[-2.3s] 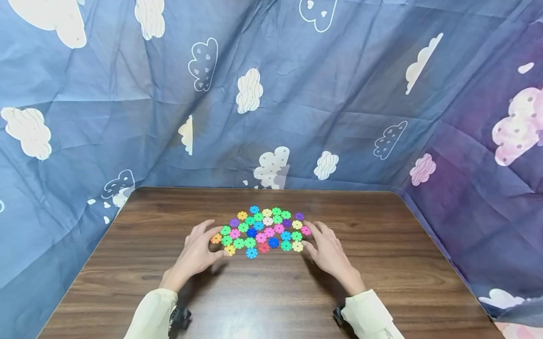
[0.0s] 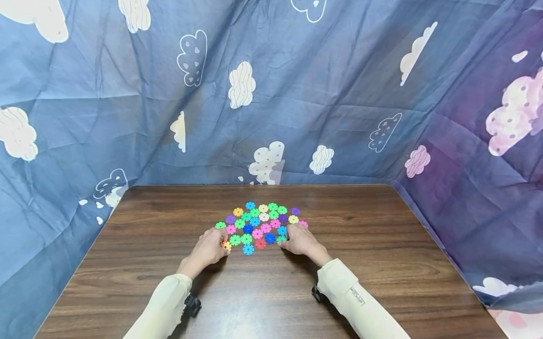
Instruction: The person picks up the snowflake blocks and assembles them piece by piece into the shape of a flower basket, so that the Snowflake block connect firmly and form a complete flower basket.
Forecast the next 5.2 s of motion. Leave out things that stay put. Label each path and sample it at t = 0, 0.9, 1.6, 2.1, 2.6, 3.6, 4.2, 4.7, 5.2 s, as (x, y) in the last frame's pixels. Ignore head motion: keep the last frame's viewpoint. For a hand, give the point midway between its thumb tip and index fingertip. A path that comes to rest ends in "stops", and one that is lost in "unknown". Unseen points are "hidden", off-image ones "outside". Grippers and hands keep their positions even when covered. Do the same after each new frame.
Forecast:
golden yellow snowflake block: (227, 246) (230, 239) (245, 236) (247, 236) (249, 236) (251, 236) (252, 234) (252, 234) (253, 241)
green snowflake block: (281, 240) (272, 235) (256, 235) (257, 234) (258, 235) (259, 231) stops
pale yellow snowflake block: (295, 241) (295, 241) (295, 241) (295, 241) (295, 241) (291, 241) (263, 233) stops
left hand: (236, 249) (245, 238) (256, 235) (259, 236) (261, 238) (264, 237) stops
right hand: (293, 243) (281, 236) (267, 241) (265, 240) (267, 241) (297, 240) (273, 237) stops

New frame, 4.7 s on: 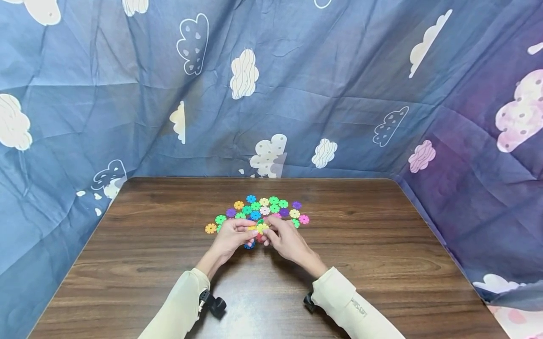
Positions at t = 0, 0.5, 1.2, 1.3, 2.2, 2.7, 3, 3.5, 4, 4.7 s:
golden yellow snowflake block: (253, 228) (254, 235) (254, 239) (254, 238) (249, 235) stops
green snowflake block: (260, 222) (260, 224) (257, 229) (257, 229) (251, 227) stops
pink snowflake block: (266, 221) (266, 221) (266, 221) (266, 221) (266, 221) (270, 216) (263, 231) stops

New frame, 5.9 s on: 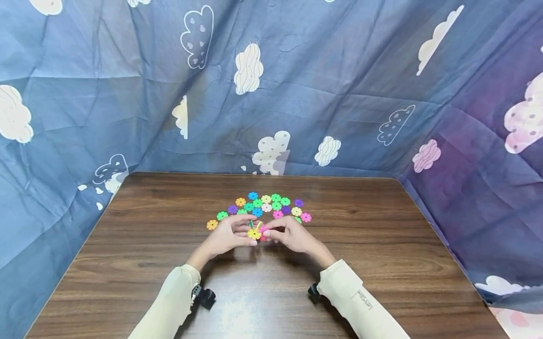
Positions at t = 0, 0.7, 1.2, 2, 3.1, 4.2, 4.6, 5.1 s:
pink snowflake block: (265, 231) (263, 227) (262, 225) (261, 220) (261, 223) (256, 222) stops
pink snowflake block: (277, 215) (278, 215) (275, 210) (264, 226) (263, 229) (263, 225) stops
pink snowflake block: (306, 218) (306, 218) (306, 218) (306, 218) (306, 218) (306, 216) (306, 215) (292, 210)
right hand: (271, 234) (287, 216) (283, 215) (274, 230) (271, 233) (290, 213) (313, 216) (302, 212)

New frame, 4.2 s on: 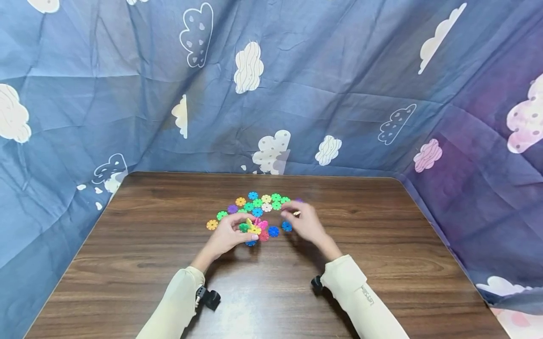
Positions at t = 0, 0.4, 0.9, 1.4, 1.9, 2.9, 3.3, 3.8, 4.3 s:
golden yellow snowflake block: (255, 230) (254, 230) (255, 227) (255, 224) (254, 223) (251, 223) (245, 222) stops
pale yellow snowflake block: (249, 223) (249, 224) (250, 221) (250, 219) (250, 218) (242, 218) (234, 218) stops
pink snowflake block: (256, 222) (256, 223) (256, 220) (256, 217) (255, 217) (249, 215) (240, 215) stops
pink snowflake block: (263, 225) (262, 225) (262, 223) (262, 220) (262, 219) (254, 215) (246, 215) stops
pink snowflake block: (306, 216) (306, 215) (292, 210) (267, 225) (264, 225) (259, 219) (252, 218) stops
left hand: (266, 228) (266, 227) (267, 223) (268, 219) (268, 219) (262, 218) (254, 218) (255, 221) (259, 217)
right hand: (291, 213) (313, 216) (302, 212) (276, 230) (271, 231) (270, 223) stops

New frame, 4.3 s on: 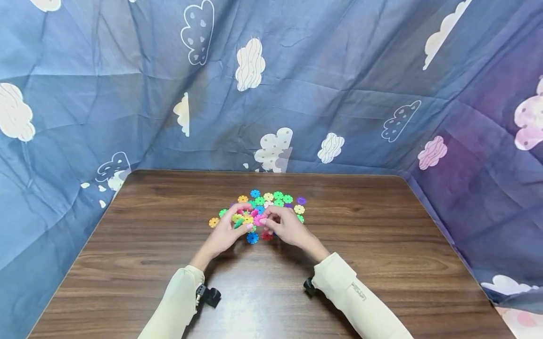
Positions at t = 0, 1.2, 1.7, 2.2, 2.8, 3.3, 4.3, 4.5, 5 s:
golden yellow snowflake block: (249, 220) (229, 211) (219, 208) (229, 215) (228, 210) (235, 213) (233, 217) (234, 217) (243, 216)
green snowflake block: (238, 223) (220, 214) (211, 211) (222, 218) (222, 214) (228, 219) (230, 222) (231, 223) (235, 223)
pale yellow snowflake block: (238, 218) (218, 210) (208, 208) (219, 215) (218, 212) hidden hidden hidden (236, 220)
pink snowflake block: (242, 214) (222, 204) (212, 201) (223, 207) (222, 206) hidden hidden hidden (231, 217)
pink snowflake block: (248, 214) (228, 202) (219, 201) (229, 206) (227, 204) (232, 208) (231, 210) stops
pink snowflake block: (254, 215) (235, 204) (225, 201) (234, 208) (233, 205) (237, 207) (235, 209) (237, 210) (240, 210)
pink snowflake block: (260, 220) (238, 208) (229, 205) (240, 213) (238, 209) (242, 209) (240, 211) (241, 212) (246, 211)
pink snowflake block: (234, 217) (234, 217) (234, 217) (251, 225) (249, 219) (244, 217) (241, 218) (242, 217) (251, 214)
light blue snowflake block: (253, 238) (253, 238) (253, 238) (253, 246) (251, 251) stops
green snowflake block: (252, 228) (252, 228) (254, 232) (256, 237) stops
left hand: (261, 215) (242, 204) (231, 202) (244, 209) (243, 204) (242, 201) (241, 203) (242, 203) (257, 212)
right hand: (270, 222) (269, 209) (248, 223) (256, 228) (257, 220) (254, 219) (252, 221) (252, 222) (260, 219)

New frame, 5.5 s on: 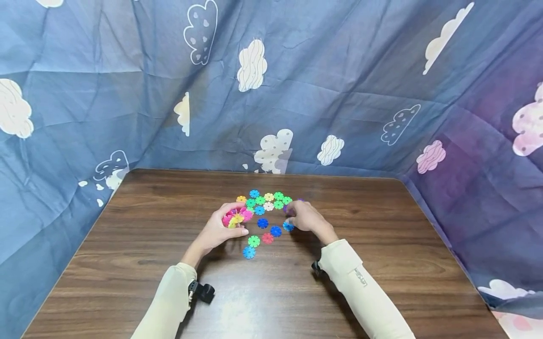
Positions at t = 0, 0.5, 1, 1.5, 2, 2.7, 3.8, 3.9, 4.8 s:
green snowflake block: (238, 225) (240, 225) (242, 227) (246, 227) (247, 227) (249, 224) (249, 221) (250, 222) hidden
dark blue snowflake block: (276, 231) (276, 231) (273, 228) (255, 221) stops
left hand: (255, 217) (256, 217) (257, 218) (261, 219) (262, 220) (262, 212) (248, 196) (250, 198) (256, 210)
right hand: (293, 219) (287, 228) (280, 228) (263, 225) (261, 225) (262, 223) (262, 216) (262, 216) (285, 208)

